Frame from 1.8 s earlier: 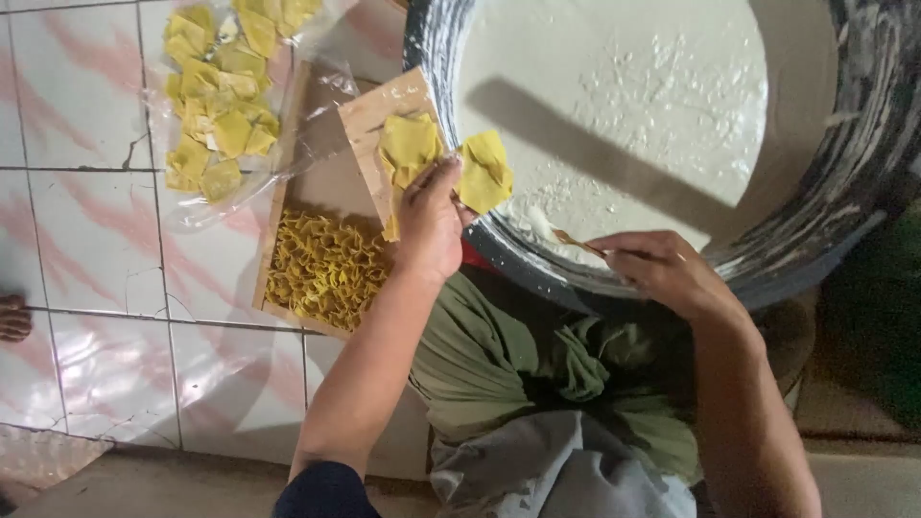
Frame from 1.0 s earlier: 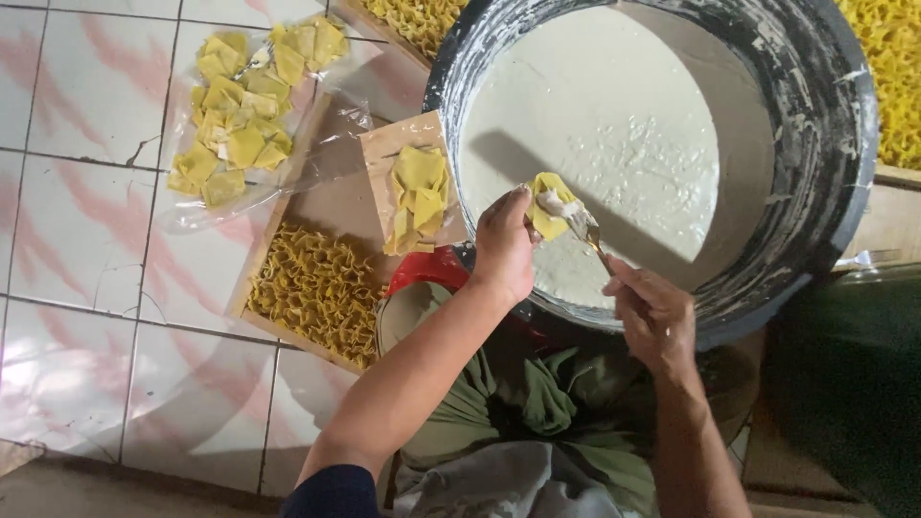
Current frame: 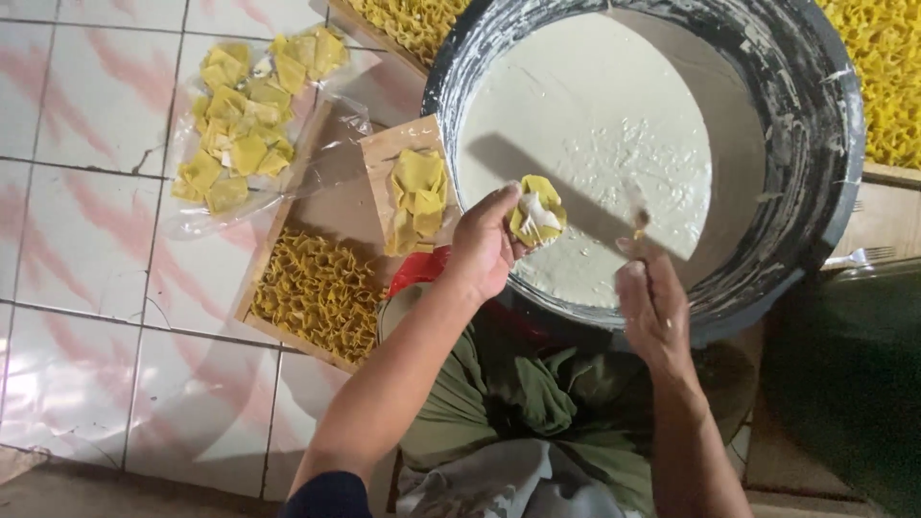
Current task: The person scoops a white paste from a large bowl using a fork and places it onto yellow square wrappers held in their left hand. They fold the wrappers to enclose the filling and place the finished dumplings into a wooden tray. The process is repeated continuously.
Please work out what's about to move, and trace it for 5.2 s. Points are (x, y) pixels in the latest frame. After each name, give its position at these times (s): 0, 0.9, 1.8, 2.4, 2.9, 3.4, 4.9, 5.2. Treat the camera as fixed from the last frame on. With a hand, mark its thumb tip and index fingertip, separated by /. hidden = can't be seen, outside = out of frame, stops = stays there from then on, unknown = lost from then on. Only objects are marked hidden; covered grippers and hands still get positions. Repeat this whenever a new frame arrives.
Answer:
gold metal fork: (639, 227) (605, 235) (663, 239) (637, 242) (623, 218) (606, 223) (598, 253) (593, 238)
yellow square wrapper: (538, 211) (559, 246) (596, 249) (583, 261) (450, 247) (325, 234) hidden hidden
yellow square wrapper: hidden hidden hidden hidden hidden hidden (426, 200) (400, 211)
left hand: (514, 183)/(517, 200) (548, 227)/(553, 233) (568, 254)/(575, 247) (572, 261)/(569, 263) (539, 275)/(586, 265) (326, 242)/(322, 236) (430, 216)/(432, 209) (377, 202)/(379, 203)
right hand: (635, 268)/(621, 247) (570, 260)/(579, 248) (606, 254)/(614, 243) (589, 267)/(619, 243) (570, 263)/(601, 235) (591, 257)/(596, 227) (580, 272)/(596, 248) (579, 272)/(593, 249)

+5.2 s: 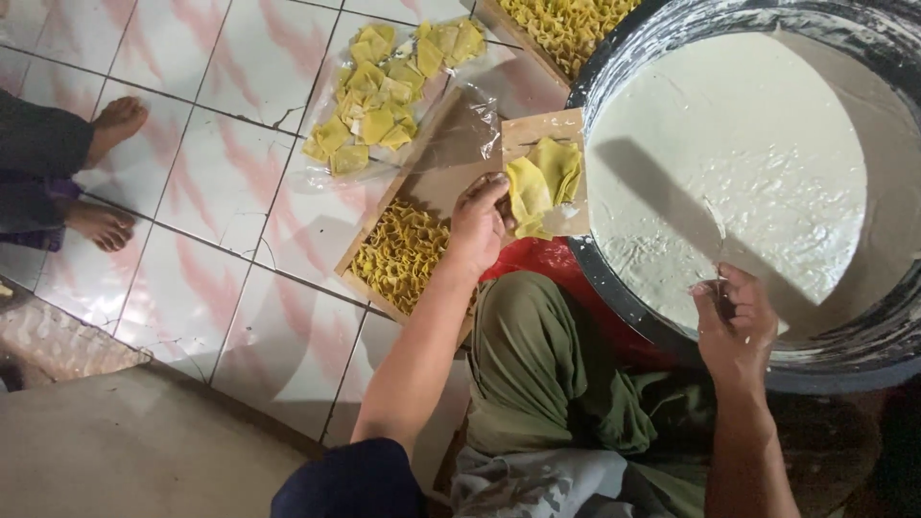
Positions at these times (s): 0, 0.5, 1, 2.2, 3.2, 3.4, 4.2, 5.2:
gold metal fork: (721, 256) (612, 244) (508, 205) (571, 175) (599, 165) (596, 167) (554, 202) (539, 216)
yellow square wrapper: (527, 194) (483, 204) (466, 236) (527, 233) (529, 247) (527, 246) (524, 247) (533, 254)
left hand: (507, 182)/(509, 183) (480, 186)/(483, 195) (470, 214)/(456, 229) (525, 220)/(514, 216) (550, 242)/(541, 225) (541, 227)/(541, 221) (523, 230)/(522, 229) (512, 211)/(520, 229)
right hand: (698, 288)/(718, 267) (605, 248)/(606, 243) (526, 220)/(521, 216) (547, 220)/(550, 216) (556, 225)/(568, 222) (562, 211)/(566, 217) (543, 239)/(540, 231) (547, 258)/(548, 263)

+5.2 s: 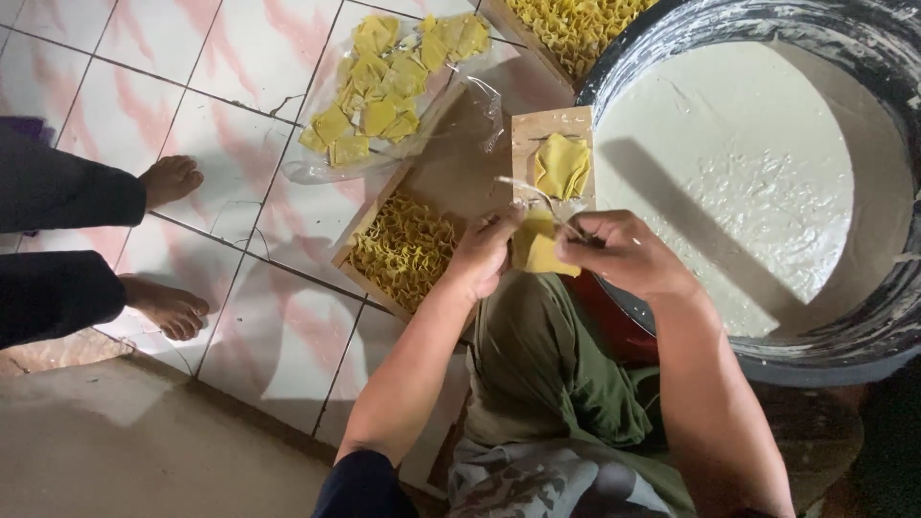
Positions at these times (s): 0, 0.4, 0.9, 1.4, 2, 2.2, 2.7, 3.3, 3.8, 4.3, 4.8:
gold metal fork: (551, 209) (573, 189) (582, 181) (635, 158) (663, 179) (673, 180) (659, 194) (693, 213) (701, 219) (588, 182) (577, 167)
yellow square wrapper: (544, 246) (549, 248) (552, 207) (569, 218) (584, 231) (602, 237) (610, 242) (594, 233) (588, 221) (555, 224) (517, 195)
left hand: (523, 203)/(530, 222) (557, 241)/(557, 226) (533, 244)/(551, 196) (503, 220)/(566, 217) (587, 199)/(585, 229) (611, 206)/(606, 234) (621, 214)/(621, 244) (581, 213)/(589, 219) (573, 196)/(578, 202) (548, 200)/(553, 206) (501, 177)/(507, 182)
right hand: (558, 250)/(558, 255) (559, 230)/(567, 226) (560, 248)/(555, 245) (583, 222)/(587, 216) (618, 218)/(618, 225) (619, 231)/(634, 205) (626, 234)/(627, 224) (704, 248)/(696, 225) (678, 249)/(671, 244) (587, 215)/(587, 209) (581, 198)/(582, 197)

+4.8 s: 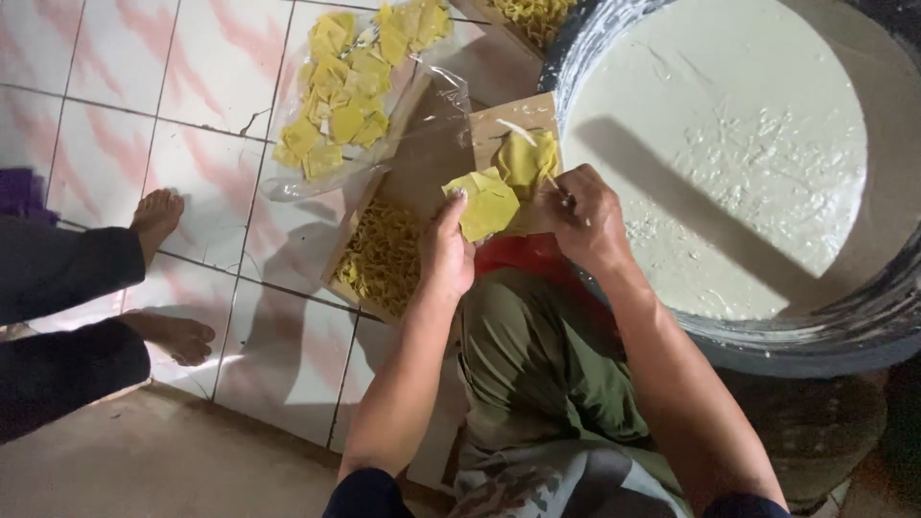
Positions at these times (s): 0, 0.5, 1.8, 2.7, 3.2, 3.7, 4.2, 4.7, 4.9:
gold metal fork: (544, 165) (545, 164) (667, 289) (685, 258) (753, 263) (766, 267) (814, 277) (831, 279) (824, 291)
yellow square wrapper: (484, 203) (467, 194) (566, 215) (661, 203) (654, 220) (682, 273) (723, 279) (704, 298) (698, 304)
left hand: (463, 187)/(473, 189) (445, 186)/(450, 189) (560, 190)/(559, 200) (621, 184)/(637, 185) (621, 190)/(640, 204) (659, 247)/(661, 259) (691, 294)/(691, 280) (691, 299)/(688, 294) (684, 304)/(680, 298)
right hand: (552, 198)/(554, 197) (556, 194)/(549, 192) (685, 309)/(666, 293) (688, 292)/(697, 264) (768, 310)/(769, 295) (701, 282)/(709, 266) (740, 290)/(760, 277) (710, 302)/(762, 257) (701, 306)/(756, 256)

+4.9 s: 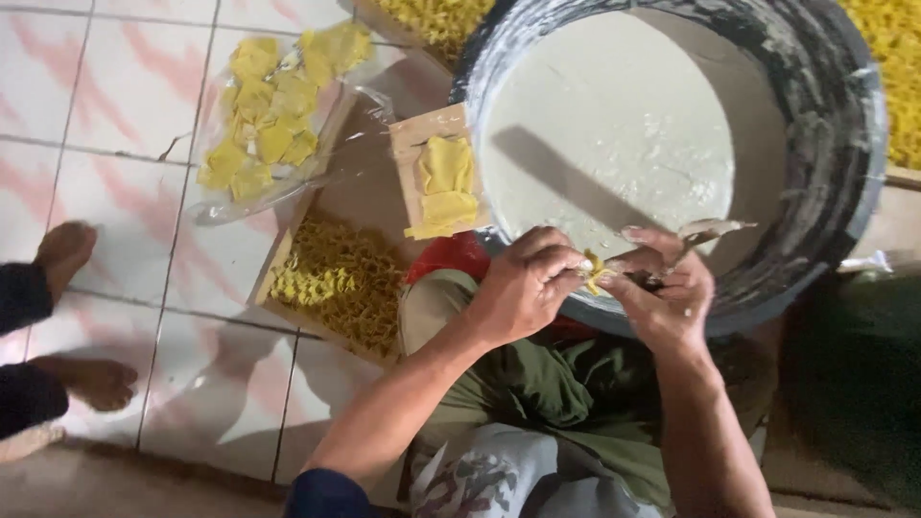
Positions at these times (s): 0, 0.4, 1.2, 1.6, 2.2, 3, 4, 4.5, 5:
gold metal fork: (686, 246) (612, 218) (621, 231) (633, 237) (624, 232) (572, 197) (639, 157) (647, 148) (581, 222)
yellow square wrapper: (593, 270) (555, 267) hidden hidden hidden hidden hidden hidden hidden
yellow square wrapper: (448, 211) (448, 211) (448, 211) (448, 211) (456, 203) (531, 242) (580, 229) (566, 224) (499, 194)
left hand: (580, 271)/(577, 267) (546, 283)/(580, 283) (302, 214)/(316, 205) (303, 212)/(311, 210) (459, 223)/(456, 196) (536, 234)/(545, 235) (590, 233)/(576, 223) (575, 213)/(569, 206) (503, 190)/(498, 175)
right hand: (597, 273)/(634, 224) (572, 281)/(598, 224) (611, 267)/(607, 283) (622, 279)/(642, 251) (619, 265)/(620, 251) (533, 239)/(545, 202) (594, 220)/(604, 209) (587, 213)/(609, 206) (601, 245)/(589, 237)

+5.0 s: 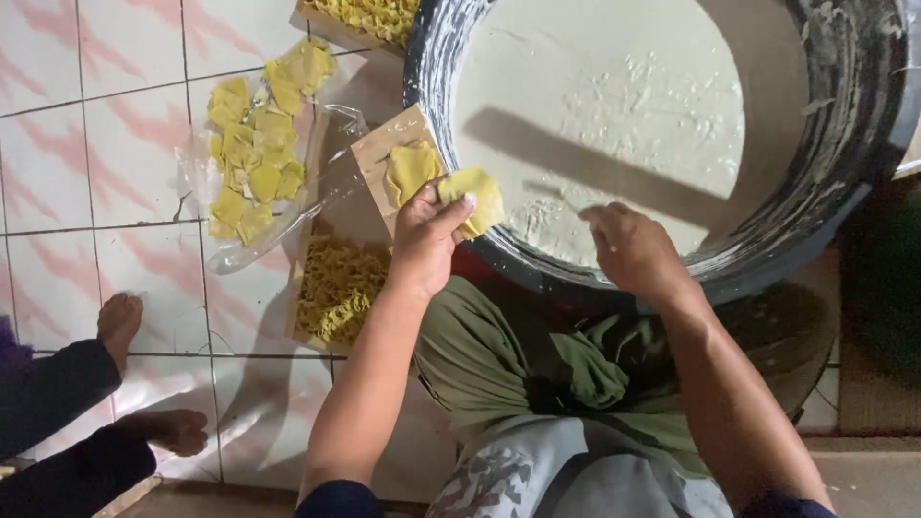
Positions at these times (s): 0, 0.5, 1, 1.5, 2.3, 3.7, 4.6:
gold metal fork: (573, 206) (572, 242) (553, 244) (557, 213) (585, 204) (673, 181) (672, 227)
yellow square wrapper: (472, 200) (462, 205) (451, 199) (540, 178) (548, 173) (587, 218) (597, 247)
left hand: (470, 198)/(465, 181) (435, 183)/(446, 198) (418, 177)/(424, 193) (489, 169)/(504, 168) (503, 165)/(529, 165) (559, 267)/(552, 209) (574, 264)/(566, 237)
right hand: (597, 227)/(585, 219) (596, 264)/(576, 252) (579, 247)/(566, 238) (562, 252)/(567, 219) (627, 251)/(613, 234) (600, 229)/(617, 196) (611, 248)/(611, 243)

